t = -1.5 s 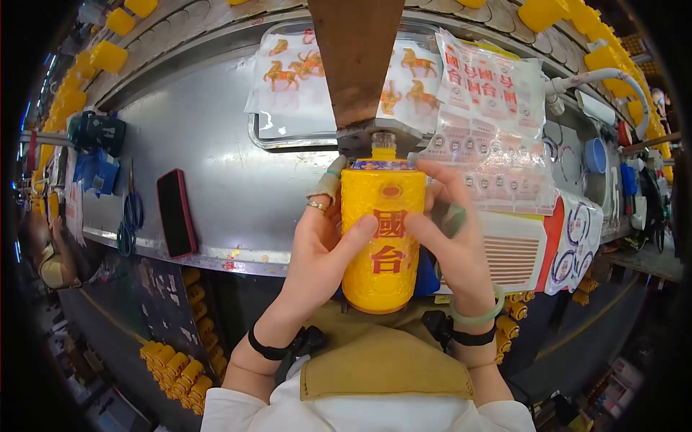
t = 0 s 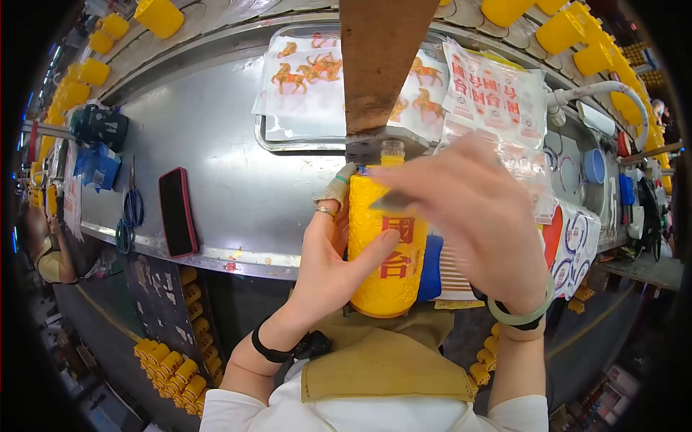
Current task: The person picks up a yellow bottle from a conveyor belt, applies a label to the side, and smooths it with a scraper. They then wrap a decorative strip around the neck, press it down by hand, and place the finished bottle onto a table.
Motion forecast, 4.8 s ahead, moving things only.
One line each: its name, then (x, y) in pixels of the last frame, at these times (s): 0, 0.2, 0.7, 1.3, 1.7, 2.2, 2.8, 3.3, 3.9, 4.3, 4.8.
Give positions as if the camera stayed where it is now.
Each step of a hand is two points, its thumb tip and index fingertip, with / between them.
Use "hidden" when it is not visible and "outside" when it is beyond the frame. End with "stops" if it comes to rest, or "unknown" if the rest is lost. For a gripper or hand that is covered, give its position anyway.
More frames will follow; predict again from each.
green-edged black scraper: (394, 201) (422, 137) (459, 208) (456, 235) (448, 246) (444, 248) (443, 248) (443, 244) (418, 264) (454, 241) (437, 248)
left hand: (393, 237)/(362, 169) (394, 235)/(363, 170) (385, 216)/(359, 163) (376, 225)/(353, 170) unknown
right hand: (429, 201)/(398, 179) (445, 162)/(415, 124) (428, 207)/(428, 172) (417, 237)/(433, 182) (413, 258)/(427, 198) (402, 257)/(423, 200) (403, 255)/(423, 200) (444, 240)/(458, 192) (418, 306)/(402, 301) (461, 243)/(490, 205) (443, 244)/(448, 217)

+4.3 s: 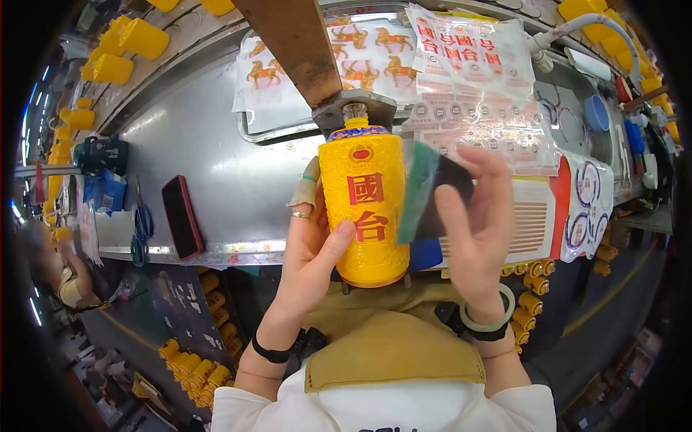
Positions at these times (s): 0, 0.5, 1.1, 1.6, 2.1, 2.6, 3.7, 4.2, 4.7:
green-edged black scraper: (430, 193) (413, 204) (329, 197) (355, 118) (437, 195) (438, 198) (424, 179) (427, 177) (329, 142)
left hand: (353, 224)/(322, 161) (353, 221)/(322, 158) (268, 199)/(307, 165) (265, 197)/(309, 160) (366, 231)/(344, 170) (362, 224)/(352, 182) (348, 184)/(327, 136) (343, 177)/(329, 129) (263, 174)/(299, 139)
right hand: (439, 195)/(462, 148) (422, 200)/(417, 168) (359, 206)/(333, 172) (376, 126)/(360, 103) (389, 212)/(404, 154) (394, 232)/(405, 149) (368, 184)/(386, 134) (374, 181)/(389, 133) (378, 163)/(338, 128)

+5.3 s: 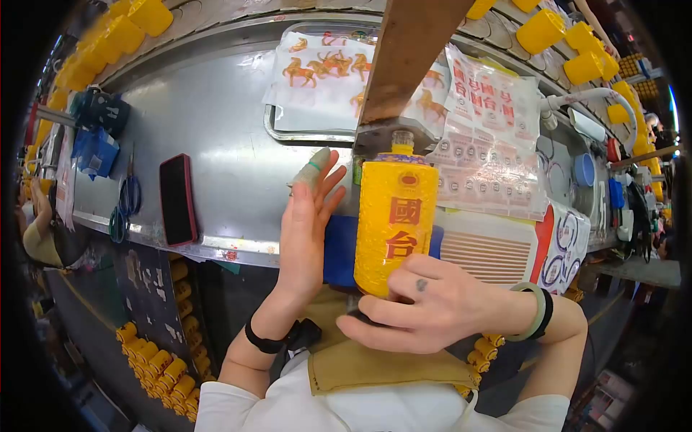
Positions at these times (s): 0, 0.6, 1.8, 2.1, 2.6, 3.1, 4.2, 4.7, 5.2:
green-edged black scraper: (359, 307) (457, 265) (420, 190) (397, 144) (438, 163) (459, 227) (517, 239) hidden hidden
left hand: (291, 180)/(325, 153) (407, 276)/(399, 199) (372, 216)/(345, 153) (302, 244)/(312, 158) (350, 283)/(353, 175) (384, 299)/(355, 197) (421, 314)/(421, 256) (412, 303)/(361, 210) (408, 293)/(367, 208)
right hand: (386, 330)/(354, 323) (446, 287)/(471, 257) (422, 241)/(415, 217) (418, 178)/(405, 145) (448, 197)/(450, 179) (464, 215)/(481, 191) (496, 230)/(505, 208) (502, 220)/(499, 218) (543, 180)/(541, 165)

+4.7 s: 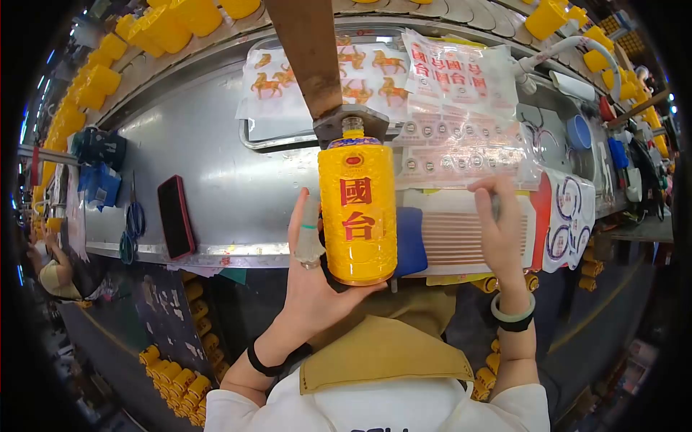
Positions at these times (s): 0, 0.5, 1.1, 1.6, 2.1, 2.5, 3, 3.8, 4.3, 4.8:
green-edged black scraper: hidden hidden hidden (490, 219) (383, 260) (418, 241) stops
small round emblem label: hidden hidden (529, 134) (449, 209) (357, 257) (366, 252) stops
left hand: (387, 287)/(316, 198) (385, 278)/(327, 196) (387, 274)/(336, 197) (384, 279)/(324, 196) (368, 273)/(337, 216) (367, 271)/(325, 206) (369, 277)/(321, 205) stops
right hand: (478, 190)/(475, 189) (527, 145)/(522, 131) (521, 132)/(520, 131) (470, 205)/(453, 203) (374, 242)/(360, 224) (367, 248)/(394, 224) stops

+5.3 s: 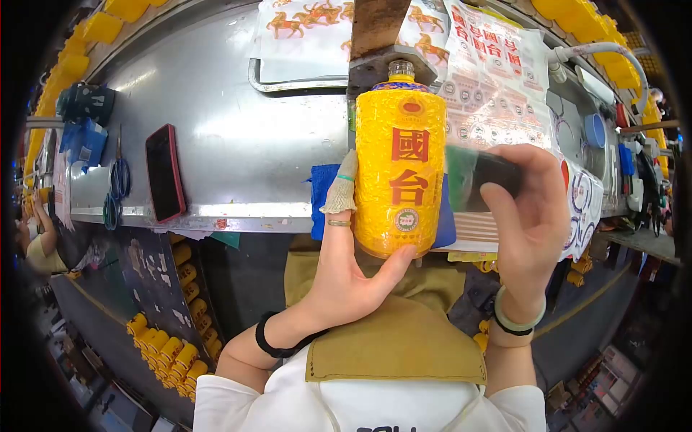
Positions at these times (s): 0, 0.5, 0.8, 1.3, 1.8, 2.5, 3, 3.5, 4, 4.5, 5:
green-edged black scraper: (479, 180) (439, 225) (449, 272) (450, 255) (430, 278) (468, 222) (400, 279) (448, 215) (408, 298) (466, 266) (446, 278)
small round emblem label: (407, 220) (405, 217) (405, 221) (407, 216) (432, 214) (405, 216) (411, 218) (402, 218) (393, 217) stops
left hand: (406, 251)/(358, 167) (396, 246)/(352, 154) (359, 239)/(349, 157) (389, 242)/(354, 171) (394, 241)/(355, 174) (389, 244)/(354, 171) (390, 236)/(365, 169) (384, 239)/(344, 168) (381, 243)/(344, 173) (378, 242)/(402, 237) (388, 252)/(402, 248)
right hand: (488, 188)/(504, 142) (439, 274)/(427, 261) (450, 271)/(468, 249) (462, 243)/(466, 227) (432, 267)/(440, 249) (482, 231)/(480, 202) (405, 306)/(393, 298) (438, 270)/(435, 258) (422, 308)/(416, 312) (468, 260)/(493, 243) (447, 267)/(457, 256)

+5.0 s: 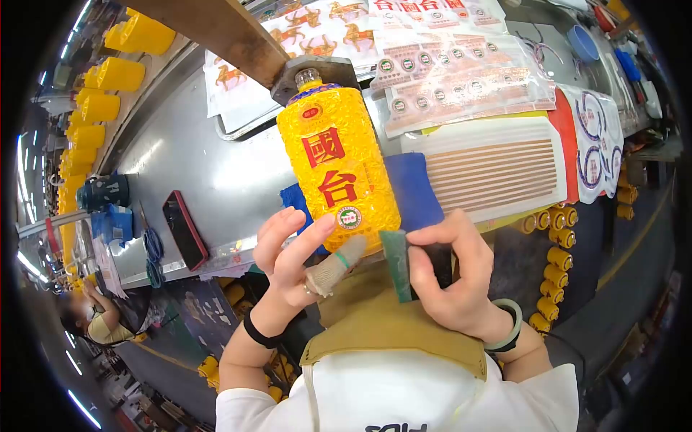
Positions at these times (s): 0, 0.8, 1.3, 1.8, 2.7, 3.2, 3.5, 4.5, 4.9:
green-edged black scraper: (412, 266) (411, 262) (415, 261) (398, 269) (409, 266) (405, 263) (434, 197) (365, 229) (279, 67)
small round emblem label: (348, 218) (352, 218) (354, 217) (356, 217) (390, 201) (386, 203) (367, 212) (351, 219) (370, 211)
left hand: (357, 250)/(357, 245) (352, 247)/(353, 245) (357, 247)/(355, 248) (361, 230)/(300, 174) (368, 235)/(311, 185) (365, 235)/(306, 186) (361, 238)/(301, 182) (360, 238)/(304, 181) (366, 242)/(292, 179)
right hand: (414, 253)/(417, 239) (412, 247)/(411, 235) (416, 246)/(415, 235) (403, 253)/(400, 243) (410, 253)/(408, 242) (410, 249)/(407, 238) (429, 206)/(429, 167) (395, 256)/(372, 271) (327, 109)/(300, 86)

